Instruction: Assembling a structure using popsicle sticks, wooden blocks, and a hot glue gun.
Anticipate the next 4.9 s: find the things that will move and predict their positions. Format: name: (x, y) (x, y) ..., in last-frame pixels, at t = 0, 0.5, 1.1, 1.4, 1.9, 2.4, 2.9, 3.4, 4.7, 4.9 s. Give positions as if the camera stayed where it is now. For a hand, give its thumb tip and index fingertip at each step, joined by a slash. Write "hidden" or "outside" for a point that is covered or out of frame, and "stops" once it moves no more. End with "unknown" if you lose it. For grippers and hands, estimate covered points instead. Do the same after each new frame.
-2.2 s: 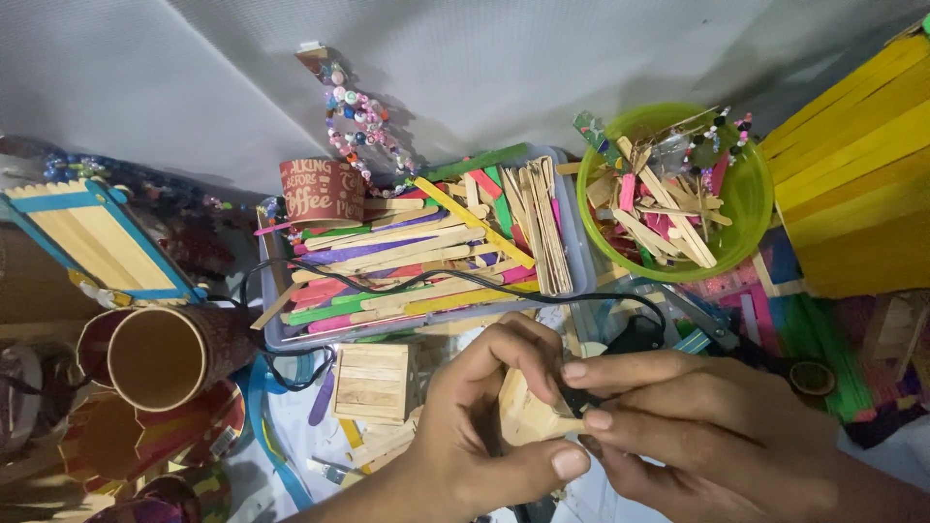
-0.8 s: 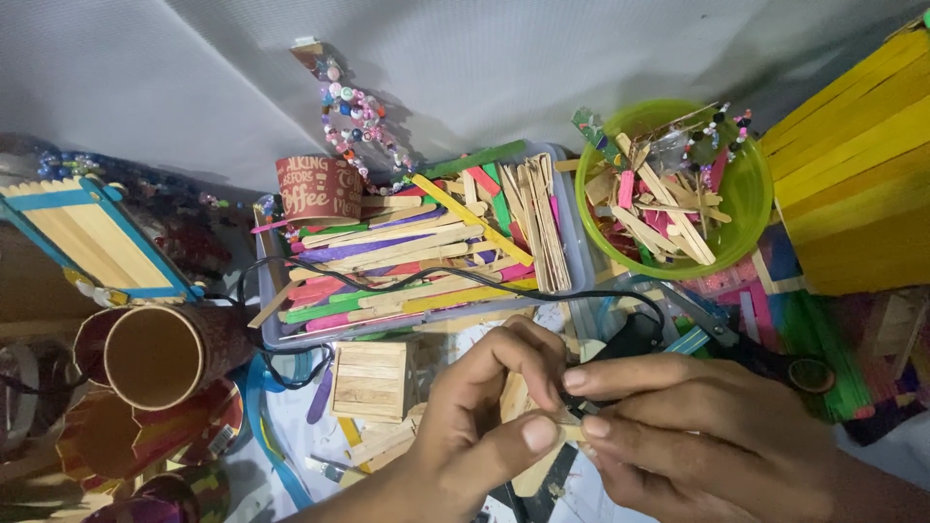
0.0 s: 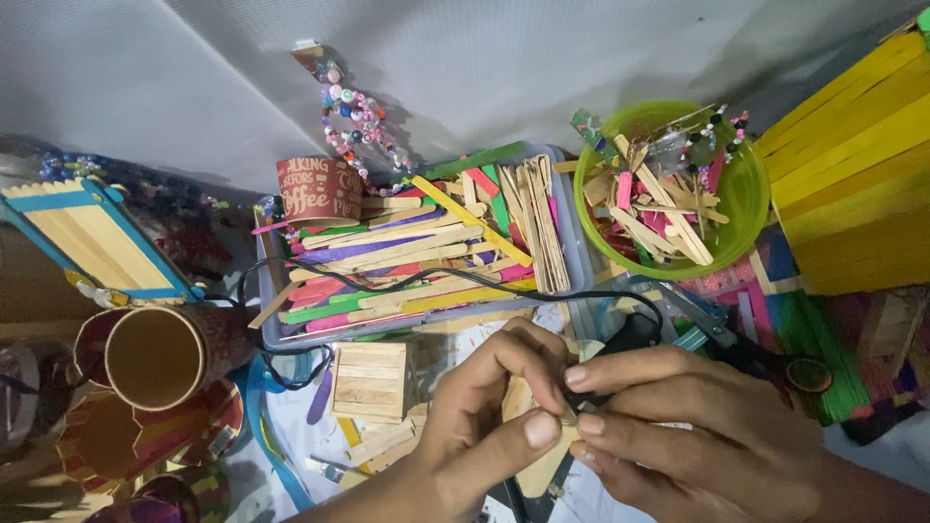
left hand: (547, 412)/(553, 405) (551, 423)/(552, 407) (556, 429)/(553, 413) (554, 425)/(552, 410) (546, 425)/(552, 415) (562, 448)/(549, 422) (548, 434)/(537, 414) (525, 427)/(510, 399) (523, 440)/(531, 392) (534, 460)/(539, 371)
right hand: (583, 450)/(579, 420) (590, 454)/(577, 423) (587, 460)/(575, 428) (591, 460)/(574, 426) (589, 459)/(573, 428) (583, 463)/(579, 440) (577, 458)/(566, 426) (675, 454)/(661, 395) (788, 383)/(719, 328) (759, 393)/(697, 354)

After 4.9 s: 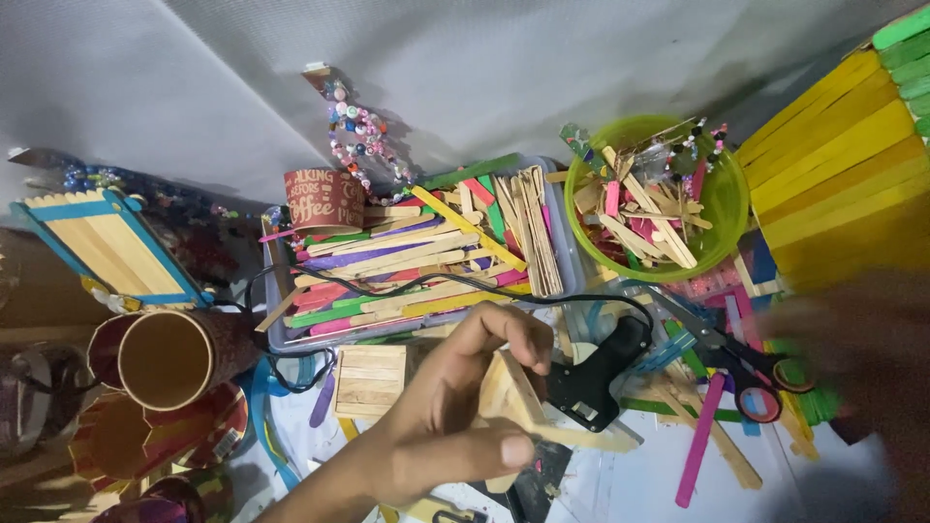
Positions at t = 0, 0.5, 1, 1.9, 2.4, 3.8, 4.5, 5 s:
partly built popsicle stick panel with side strips: (519, 407) (531, 427) (538, 434) (517, 421) (519, 428) (533, 442) (561, 416) (580, 419)
left hand: (525, 445)/(530, 366) (567, 473)/(539, 391) (558, 481)/(555, 401) (534, 445)/(526, 396) (543, 421)/(543, 414) (440, 370)/(463, 374) (570, 443)/(576, 384) (572, 435)/(577, 405)
right hand: (741, 388)/(682, 352) (584, 463)/(569, 440) (583, 461)/(593, 465) (759, 293)/(753, 255) (574, 445)/(577, 423) (595, 445)/(587, 421) (601, 435)/(592, 403) (603, 432)/(598, 407)

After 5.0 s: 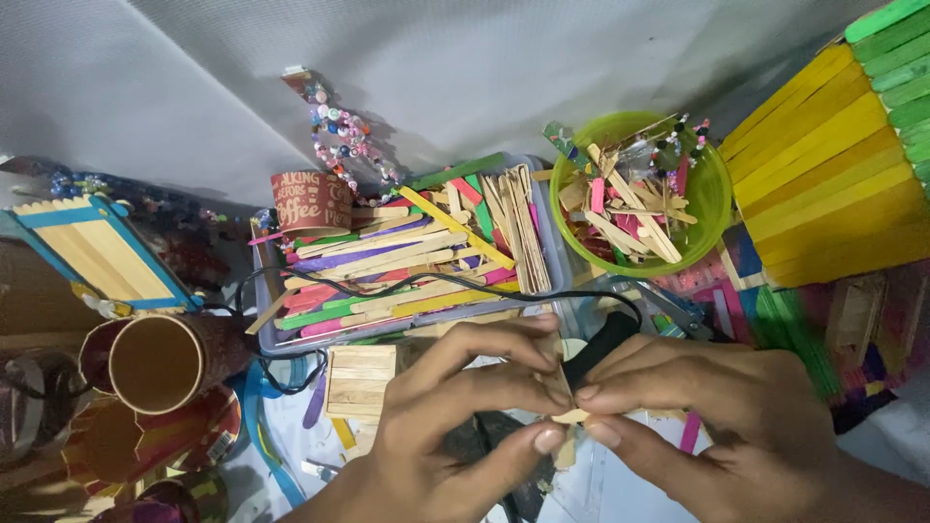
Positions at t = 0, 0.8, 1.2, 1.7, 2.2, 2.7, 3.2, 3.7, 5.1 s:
left hand: (553, 426)/(558, 397) (551, 437)/(547, 389) (556, 441)/(556, 422) (508, 425)/(525, 349) (555, 434)/(555, 392) (551, 439)/(554, 404) (562, 457)/(547, 389) (560, 447)/(548, 389) (540, 432)/(556, 388)
right hand: (587, 424)/(582, 400) (592, 435)/(588, 411) (585, 441)/(573, 419) (608, 439)/(606, 435) (588, 433)/(587, 408) (587, 447)/(582, 428) (597, 467)/(578, 445) (583, 455)/(576, 442) (599, 434)/(590, 402)

